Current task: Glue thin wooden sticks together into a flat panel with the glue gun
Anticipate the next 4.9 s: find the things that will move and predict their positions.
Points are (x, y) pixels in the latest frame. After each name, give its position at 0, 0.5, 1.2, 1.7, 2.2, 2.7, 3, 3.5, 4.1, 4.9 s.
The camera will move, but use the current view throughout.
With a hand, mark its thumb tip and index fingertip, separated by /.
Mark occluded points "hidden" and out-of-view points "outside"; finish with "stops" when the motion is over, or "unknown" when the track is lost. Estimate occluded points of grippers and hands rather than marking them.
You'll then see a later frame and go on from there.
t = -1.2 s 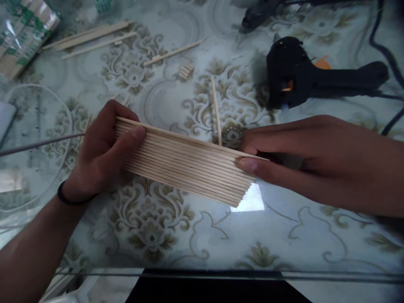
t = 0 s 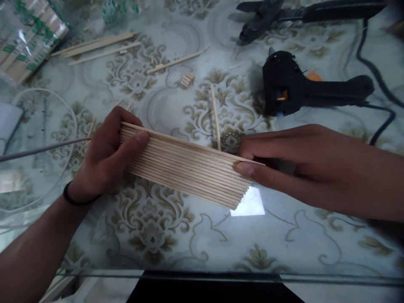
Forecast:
left hand: (151, 137)/(140, 137) (149, 135)/(139, 137) (142, 133)/(139, 141) stops
right hand: (235, 168)/(264, 177) (235, 167)/(263, 178) (231, 170)/(257, 174) stops

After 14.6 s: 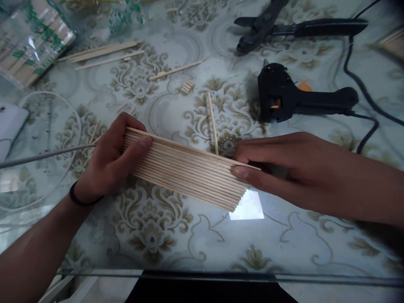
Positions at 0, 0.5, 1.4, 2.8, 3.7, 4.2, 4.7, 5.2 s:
right hand: (232, 170)/(258, 181) (233, 170)/(259, 181) (235, 171)/(261, 181) (239, 172)/(262, 178) (234, 171)/(261, 180) (233, 173)/(262, 182) (229, 178)/(257, 179) (230, 174)/(258, 179)

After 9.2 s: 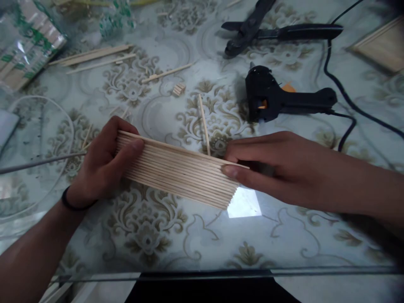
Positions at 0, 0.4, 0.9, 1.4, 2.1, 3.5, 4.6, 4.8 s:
left hand: (140, 143)/(136, 143) (142, 142)/(135, 144) (144, 142)/(136, 143) (140, 142)/(135, 143) (147, 145)/(137, 143) (150, 148)/(136, 142) (146, 143)/(136, 141) (140, 143)/(136, 142)

